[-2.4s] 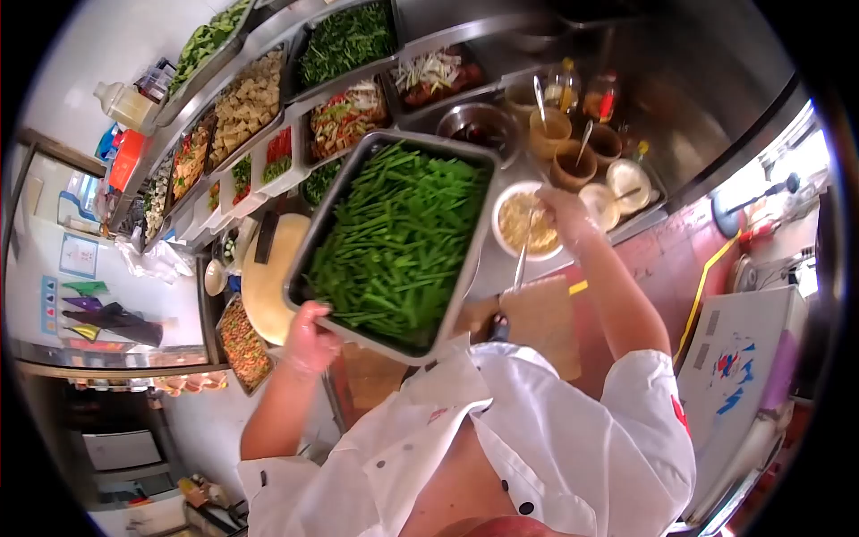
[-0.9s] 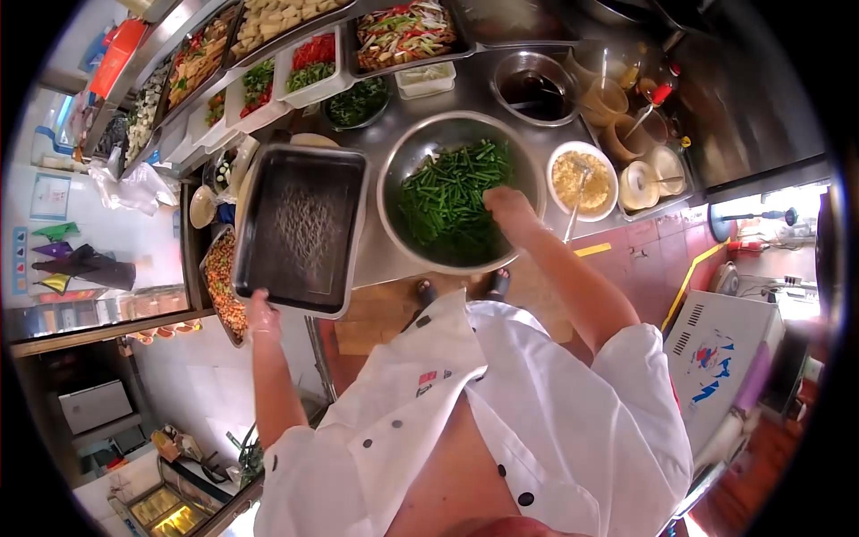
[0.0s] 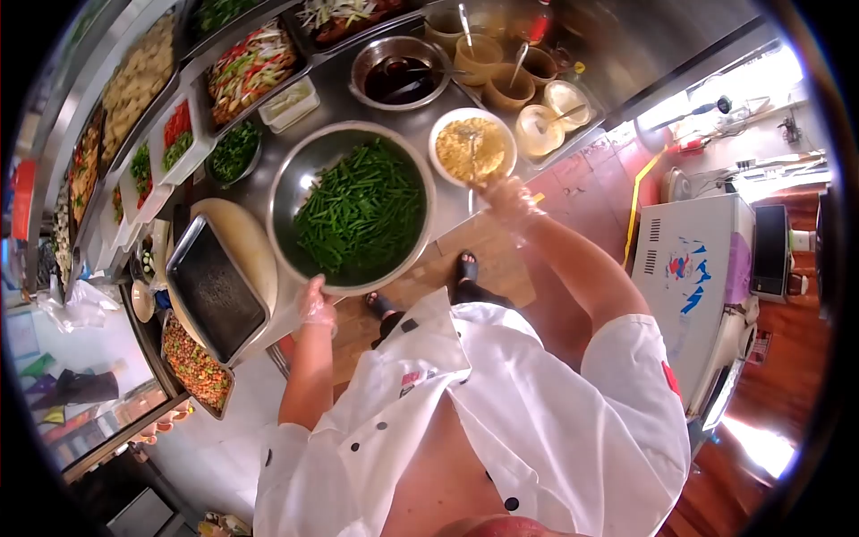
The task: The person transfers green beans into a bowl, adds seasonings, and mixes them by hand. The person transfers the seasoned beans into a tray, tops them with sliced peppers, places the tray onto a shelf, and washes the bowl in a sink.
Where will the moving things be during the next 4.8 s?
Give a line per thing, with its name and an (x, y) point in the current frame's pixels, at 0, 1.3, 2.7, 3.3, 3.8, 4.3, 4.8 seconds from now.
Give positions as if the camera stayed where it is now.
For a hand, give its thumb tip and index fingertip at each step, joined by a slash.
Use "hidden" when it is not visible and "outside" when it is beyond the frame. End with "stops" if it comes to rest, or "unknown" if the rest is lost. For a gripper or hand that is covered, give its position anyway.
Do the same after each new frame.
large steel mixing bowl: (352, 207) (383, 211) (372, 206) (365, 195) (364, 191) stops
long metal serving spoon: (472, 168) (477, 178) (457, 168) (492, 171) (478, 185) stops
left hand: (320, 275)/(318, 276) (342, 275)/(334, 272) (332, 267)/(328, 269) (326, 257)/(322, 256) (320, 247)/(316, 252) (299, 272)/(286, 270) (448, 195)/(441, 176)
right hand: (489, 204)/(473, 177) (485, 181)/(485, 176) (475, 188)/(475, 179) (494, 174)/(490, 162) (520, 208)/(521, 183) (576, 110)/(587, 113) (580, 114)/(574, 114)

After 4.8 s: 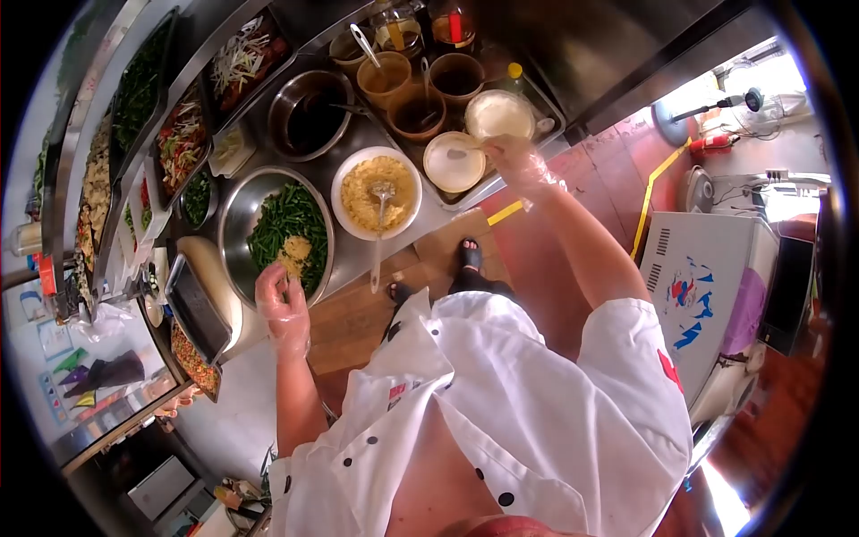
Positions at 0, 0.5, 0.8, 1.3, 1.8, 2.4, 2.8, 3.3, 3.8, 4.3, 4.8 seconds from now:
small seasoning spoon: (472, 150) (484, 157) (486, 145) (356, 189) (248, 229) (340, 175) (518, 126) (524, 129) (362, 182) (272, 216) (460, 164)
left hand: (294, 282)/(282, 269) (318, 282)/(308, 270) (315, 286)/(304, 276) (259, 298)/(250, 290) (234, 325)/(226, 318) (252, 303)/(244, 296) (286, 272)/(279, 261) (296, 273)/(288, 262) (270, 298)/(262, 288) (257, 317)/(251, 311) (266, 301)/(267, 303)
right hand: (487, 149)/(486, 145) (504, 144)/(501, 153) (517, 129)/(513, 142) (385, 175)/(394, 174) (259, 216)/(267, 216) (372, 164)/(374, 170) (535, 118)/(540, 121) (559, 124)/(552, 136) (395, 168)/(396, 183) (276, 212)/(286, 208) (477, 160)/(488, 157)

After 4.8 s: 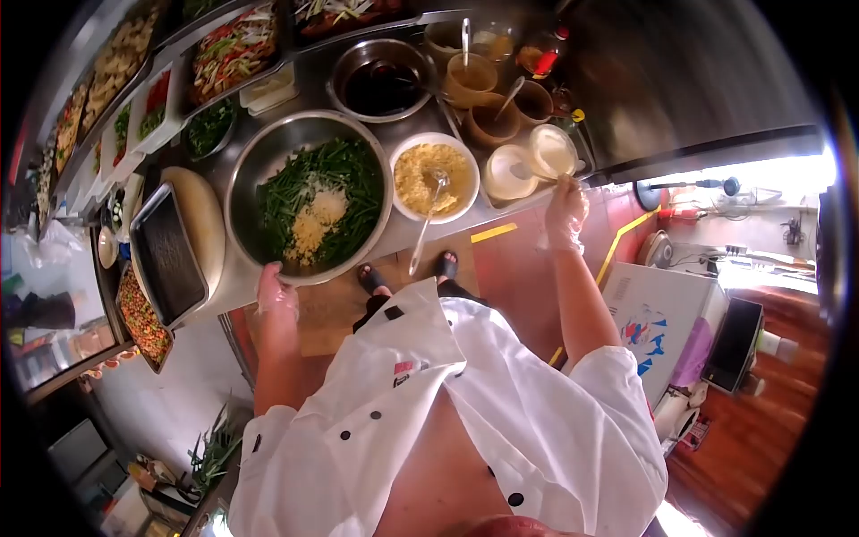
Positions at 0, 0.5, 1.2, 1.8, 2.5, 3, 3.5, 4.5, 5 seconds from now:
large steel mixing bowl: (309, 197) (388, 177) (436, 163) (432, 162) (435, 162) (433, 163) stops
pile of green beans: (319, 201) (391, 191) (439, 179) stops
small metal sauce ladle: hidden hidden hidden hidden hidden (552, 101) (495, 131) (559, 102) (511, 140)
left hand: (273, 262)/(272, 264) (313, 242)/(311, 238) (387, 210)/(363, 213) (396, 202)/(384, 205) (404, 199)/(385, 202) (400, 200)/(377, 203) (399, 198)/(391, 199) (392, 202)/(369, 210) (395, 201)/(375, 206)
right hand: (561, 176)/(560, 176) (570, 114)/(581, 116) (561, 102)/(561, 113) (568, 105)/(559, 119) (560, 119)/(559, 119) (579, 103)/(577, 111) (545, 165)/(538, 155) (586, 100)/(578, 116) (557, 158)/(547, 152)

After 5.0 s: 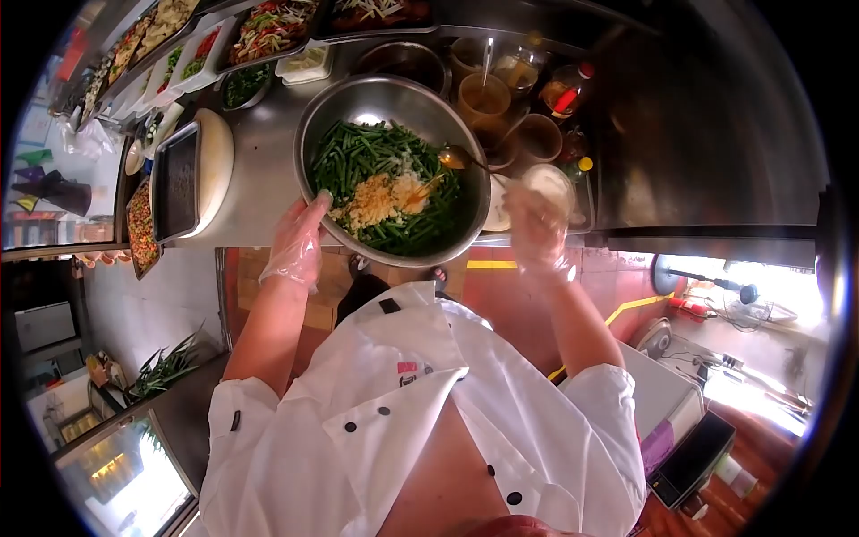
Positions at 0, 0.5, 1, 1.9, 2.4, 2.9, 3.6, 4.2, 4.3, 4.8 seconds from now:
large steel mixing bowl: (392, 170) (392, 172) (383, 173) (282, 180) (272, 172) stops
pile of green beans: (384, 188) (385, 193) (388, 195) (287, 190) (252, 180) (272, 173) (265, 166) (285, 171) (273, 164) (260, 163)
small metal sauce ladle: (475, 165) (460, 191) (432, 214) hidden hidden hidden hidden hidden hidden hidden
left hand: (325, 193)/(322, 193) (329, 201)/(322, 197) (302, 214)/(304, 212) (242, 237)/(244, 235) (211, 206)/(218, 204) (263, 170)/(272, 172) (251, 158)/(259, 158) (266, 176)/(272, 188) (265, 162)/(268, 169) (257, 160)/(272, 171)
right hand: (520, 197)/(514, 189) (489, 255)/(482, 238) (464, 261)/(454, 244) (574, 150)/(585, 151) (278, 172)/(301, 154) (270, 173)/(297, 171) (275, 134)/(298, 149) (298, 162)/(301, 174) (274, 156)/(274, 171) (268, 135)/(277, 147)

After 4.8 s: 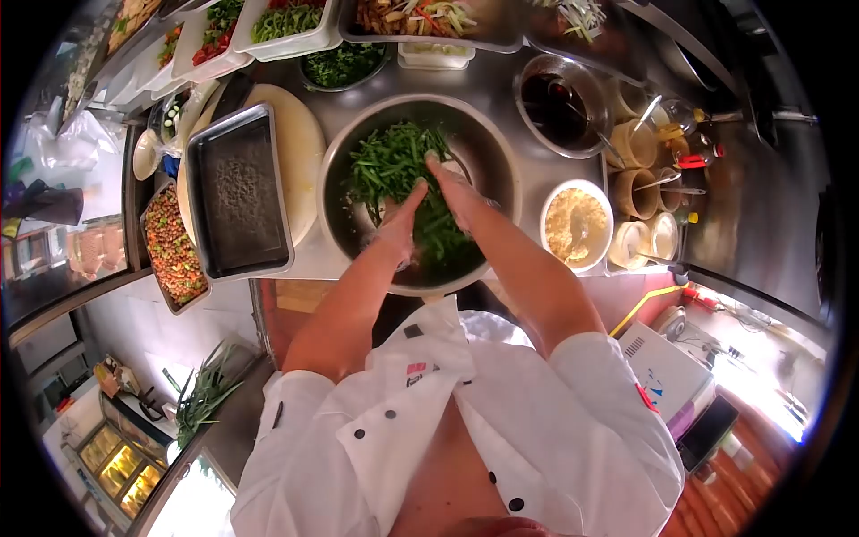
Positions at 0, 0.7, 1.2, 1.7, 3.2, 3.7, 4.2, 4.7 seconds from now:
pile of green beans: (409, 185) (419, 197) (412, 197) (419, 198) (426, 199) (425, 201) (423, 196) (410, 197)
left hand: (413, 184)/(411, 191) (395, 192)/(386, 200) (380, 197)/(398, 193) (391, 161)/(364, 170) (392, 152)/(385, 136) (406, 172)/(391, 158) (385, 196)/(378, 195) (405, 187)/(406, 194)
right hand: (440, 154)/(429, 163) (462, 182)/(438, 192) (433, 147)/(440, 144) (411, 179)/(433, 171) (443, 129)/(449, 149) (453, 146)/(457, 171) (396, 209)/(420, 188) (440, 140)/(429, 144)

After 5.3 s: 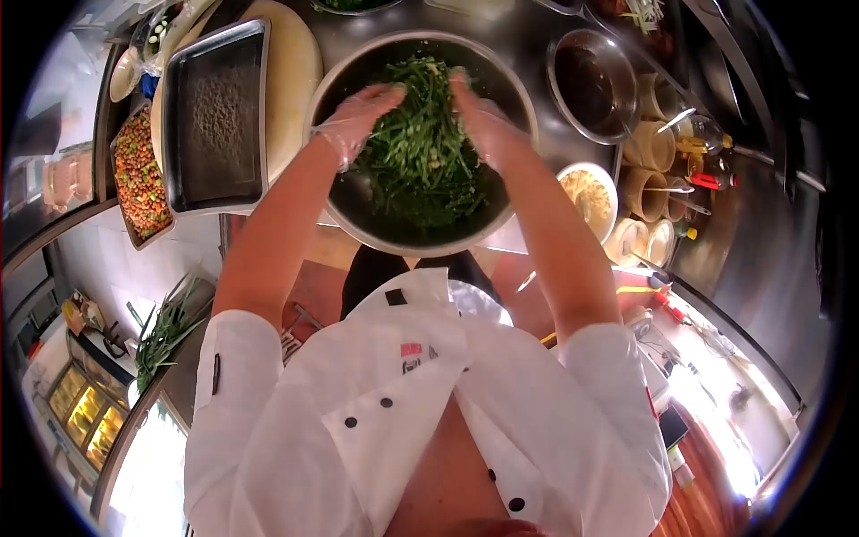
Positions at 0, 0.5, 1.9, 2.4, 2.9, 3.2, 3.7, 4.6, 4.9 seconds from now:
left hand: (410, 92)/(386, 85) (396, 122)/(361, 120) (404, 149)/(382, 137) (369, 154)/(385, 156) (422, 116)/(397, 120) (389, 122)/(362, 94) (398, 98)/(389, 87) (428, 81)/(417, 70) (416, 92)/(410, 81)
right hand: (447, 73)/(459, 95) (487, 127)/(463, 137) (480, 137)/(459, 133) (436, 89)/(451, 76) (415, 146)/(438, 116) (444, 107)/(458, 102) (428, 114)/(456, 115) (450, 74)/(460, 84) (439, 87)/(443, 103)

